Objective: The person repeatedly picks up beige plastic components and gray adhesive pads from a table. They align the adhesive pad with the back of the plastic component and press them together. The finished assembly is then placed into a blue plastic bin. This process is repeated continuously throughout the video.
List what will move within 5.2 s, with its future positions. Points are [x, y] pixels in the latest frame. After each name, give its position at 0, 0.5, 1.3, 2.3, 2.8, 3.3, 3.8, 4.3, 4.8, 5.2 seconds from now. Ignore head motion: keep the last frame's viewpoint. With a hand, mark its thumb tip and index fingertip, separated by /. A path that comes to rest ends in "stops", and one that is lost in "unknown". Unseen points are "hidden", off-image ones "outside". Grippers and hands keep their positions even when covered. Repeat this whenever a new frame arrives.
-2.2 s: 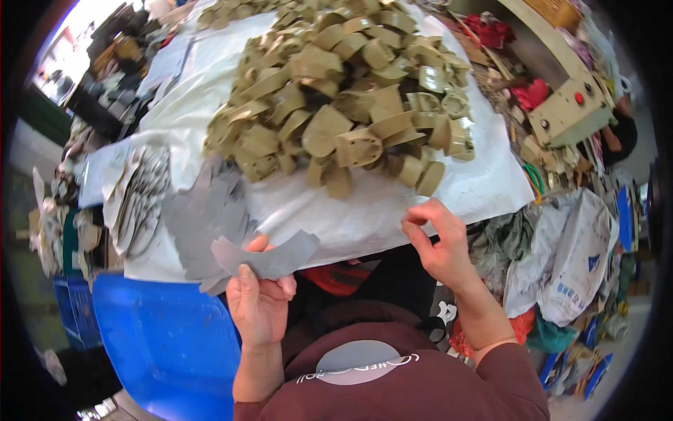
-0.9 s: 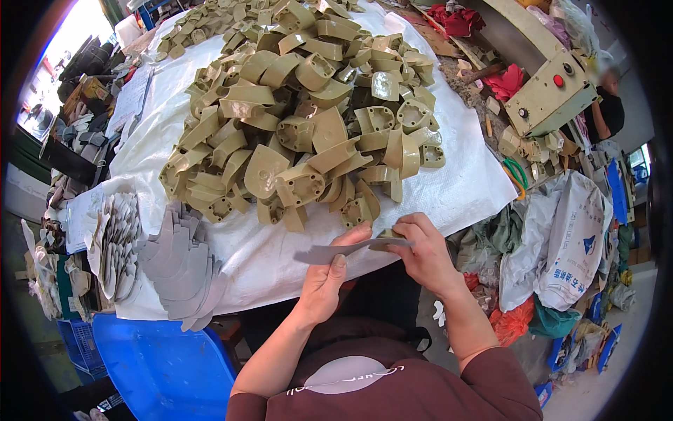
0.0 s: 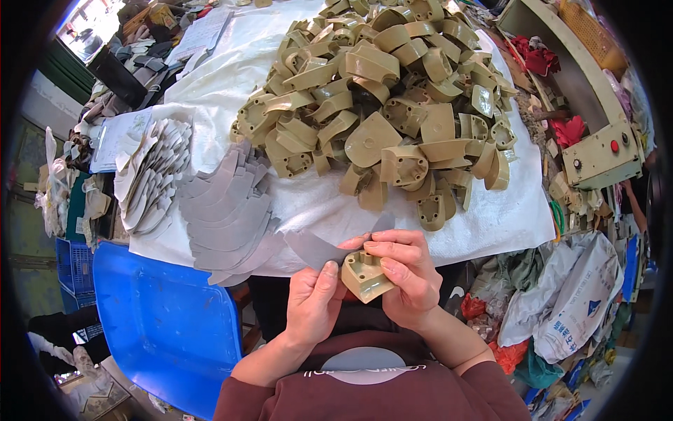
beige plastic heel: [366, 276] [370, 259] [372, 246] [349, 276] [368, 266] [372, 281] [367, 272] [369, 273] [371, 285] [372, 292]
gray glitter adhesive strip: [334, 250] [332, 249] [356, 248] [370, 250] [381, 261] [382, 289] [353, 270] [379, 274] [359, 275] [366, 273]
left hand: [330, 263]/[353, 240] [332, 263]/[343, 234] [352, 259]/[353, 239] [352, 287]/[342, 288] [364, 285]/[368, 277] [363, 289]/[351, 288] [360, 273]/[353, 265] [366, 279]/[358, 273] [361, 286]/[366, 239] [335, 286]/[360, 236]
right hand: [370, 264]/[384, 262] [371, 255]/[383, 250] [373, 257]/[374, 241] [388, 270]/[379, 260] [401, 265]/[379, 260] [383, 280]/[368, 258] [375, 272]/[371, 258] [404, 291]/[386, 259] [367, 303]/[383, 245] [375, 262]/[358, 261]

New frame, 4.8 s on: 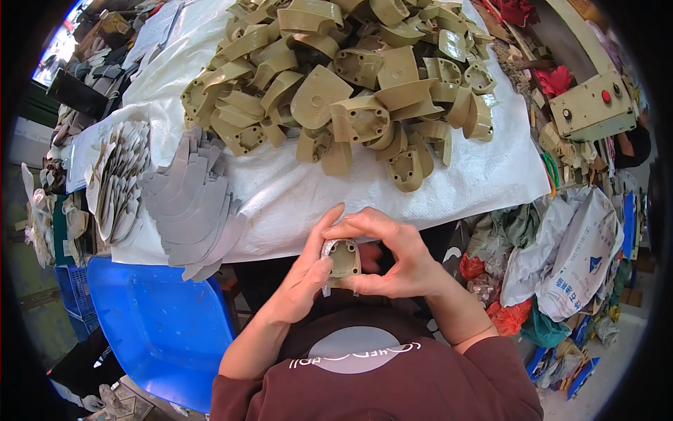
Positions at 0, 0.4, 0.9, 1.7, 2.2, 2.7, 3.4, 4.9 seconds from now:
beige plastic heel: [343, 260] [343, 269] [326, 253] [337, 246] [338, 249] [341, 242] [314, 255] [196, 305]
gray glitter adhesive strip: [329, 250] [337, 247] [314, 230] [328, 229] [341, 225] [340, 218] [296, 254] hidden
left hand: [332, 263]/[337, 209] [298, 267]/[328, 207] [305, 244]/[297, 201] [340, 268]/[322, 224] [346, 261]/[322, 230] [350, 244]/[318, 231] [264, 275]/[311, 259] [247, 263]/[260, 229]
right hand: [344, 281]/[348, 214] [344, 234]/[327, 234] [340, 257]/[316, 224] [353, 234]/[339, 221] [358, 217]/[336, 222] [357, 222]/[332, 206] [305, 276]/[304, 241] [297, 256]/[288, 252]

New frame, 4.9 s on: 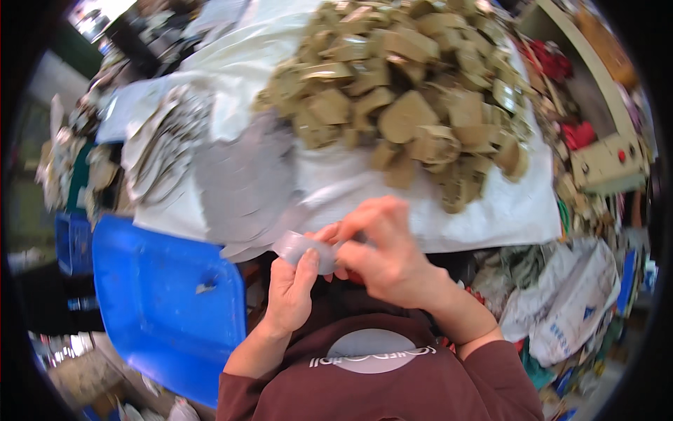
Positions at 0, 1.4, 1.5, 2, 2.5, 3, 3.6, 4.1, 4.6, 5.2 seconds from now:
beige plastic heel: hidden [472, 207] [472, 208] [475, 212] [478, 216] [416, 256] [403, 254] [393, 234] [389, 229] [387, 251]
gray glitter adhesive strip: [307, 252] [442, 245] [442, 247] [393, 224] [361, 220] [361, 228] [362, 233] [371, 225] [377, 232] [381, 242]
left hand: [308, 250]/[322, 222] [432, 230]/[458, 211] [432, 230]/[458, 210] [381, 229]/[398, 209] [345, 213]/[371, 203] [355, 233]/[378, 219] [357, 241]/[385, 229] [353, 233]/[360, 218] [377, 242]/[376, 224] [398, 255]/[391, 255]
right hand: [353, 253]/[352, 247] [468, 227]/[476, 212] [468, 227]/[477, 208] [449, 224]/[463, 197] [479, 223]/[486, 200] [411, 250]/[438, 237] [393, 245]/[423, 236] [403, 244]/[406, 236] [396, 246]/[402, 227] [388, 266]/[394, 248]

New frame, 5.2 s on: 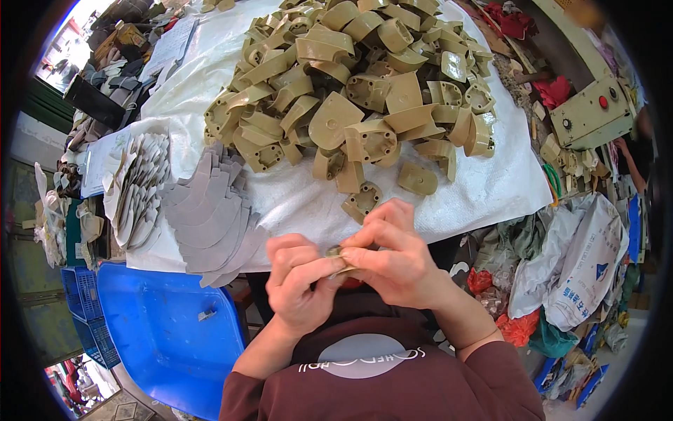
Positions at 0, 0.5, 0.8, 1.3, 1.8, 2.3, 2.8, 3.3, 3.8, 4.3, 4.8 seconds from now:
beige plastic heel: [340, 260] [331, 269] [348, 261] [345, 246] [356, 247] [330, 251] [347, 264] [339, 270] [384, 300] [357, 277] [343, 262]
gray glitter adhesive strip: [332, 252] [356, 235] [364, 249] [365, 256] [372, 259] [322, 258] [332, 265] [327, 257] [353, 277] [332, 252] [356, 254]
left hand: [355, 261]/[343, 263] [344, 282]/[326, 284] [349, 282]/[351, 275] [344, 266]/[339, 264] [350, 265]/[346, 263] [332, 260]/[324, 257] [352, 288]/[347, 282] [336, 276]/[324, 224] [348, 289]/[341, 221] [338, 274]/[313, 216] [363, 281]/[330, 227]
right hand: [347, 273]/[342, 257] [378, 249]/[362, 242] [389, 246]/[366, 247] [377, 248]/[355, 236] [354, 242]/[342, 214] [337, 254]/[341, 244] [360, 279]/[341, 226] [338, 289]/[336, 236] [353, 273]/[338, 266] [359, 276]/[341, 236] [351, 266]/[351, 238]

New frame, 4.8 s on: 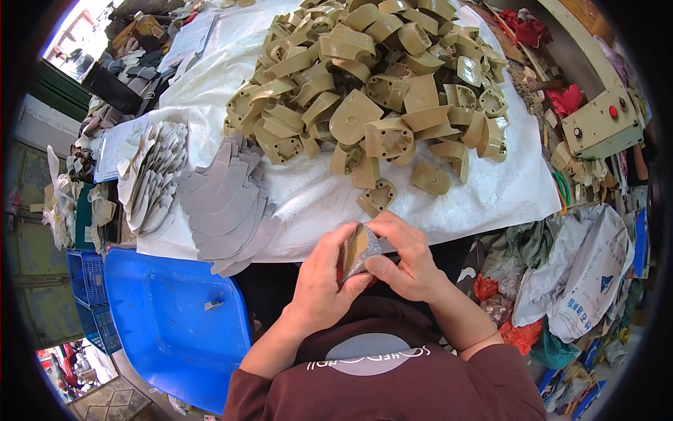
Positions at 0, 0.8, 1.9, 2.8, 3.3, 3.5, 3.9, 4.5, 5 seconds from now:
beige plastic heel: [356, 252] [363, 260] hidden [213, 299] stops
gray glitter adhesive strip: [368, 248] [360, 235] hidden hidden hidden hidden hidden hidden hidden
beige plastic heel: [376, 197] [376, 197] [376, 197] hidden hidden hidden hidden [373, 201] [400, 207]
gray glitter adhesive strip: hidden hidden hidden [308, 223] [302, 244] [295, 246] [330, 206] [312, 235] [317, 234]
gray glitter adhesive strip: hidden hidden hidden [257, 209] [268, 222] [245, 228] hidden hidden hidden
left hand: [373, 276]/[344, 221] [372, 261]/[346, 244] [225, 271]/[205, 255] [199, 243]/[226, 207] [271, 241]/[244, 200] [235, 240]/[225, 214] [213, 249]/[177, 219] [296, 235]/[319, 215] [305, 236]/[326, 220]
right hand: [363, 259]/[364, 232] [372, 235]/[354, 230] [253, 209]/[245, 210] [342, 226]/[345, 218] [328, 248]/[324, 240] [341, 241]/[336, 234] [365, 214]/[374, 205] [374, 225]/[379, 202] [408, 219]/[401, 194]

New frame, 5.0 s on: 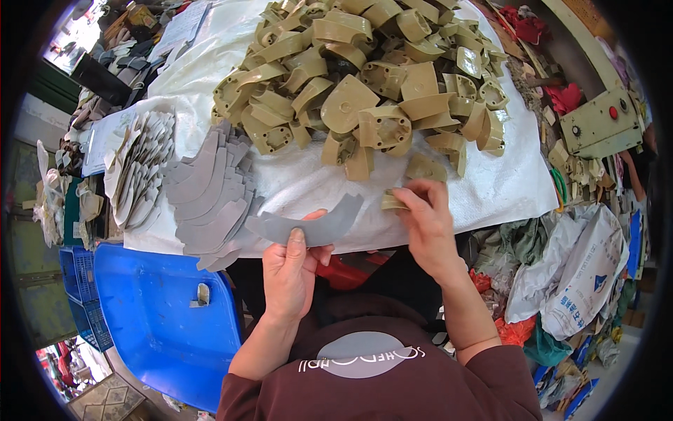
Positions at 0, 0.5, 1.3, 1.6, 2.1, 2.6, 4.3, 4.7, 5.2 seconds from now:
beige plastic heel: [395, 200] [353, 260] [342, 236] [341, 231] [351, 265] [318, 245] [358, 250] [359, 254] [350, 264]
gray glitter adhesive strip: [308, 228] [316, 234] [325, 232] [329, 236] [327, 225] [326, 214] [344, 250] [343, 252] [337, 252]
left hand: [295, 230]/[318, 214] [311, 244]/[338, 225] [310, 244]/[315, 231] [327, 247]/[329, 233] [348, 265]/[335, 258] [319, 260]/[309, 261] [353, 256]/[344, 247] [360, 269]/[352, 265] [340, 254]/[342, 213]
right hand: [404, 213]/[397, 186] [357, 253]/[358, 250] [359, 248]/[349, 233] [357, 247]/[348, 227] [351, 280]/[338, 259] [366, 268]/[369, 247] [358, 254]/[357, 235] [372, 264]/[364, 222] [348, 286]/[349, 232]

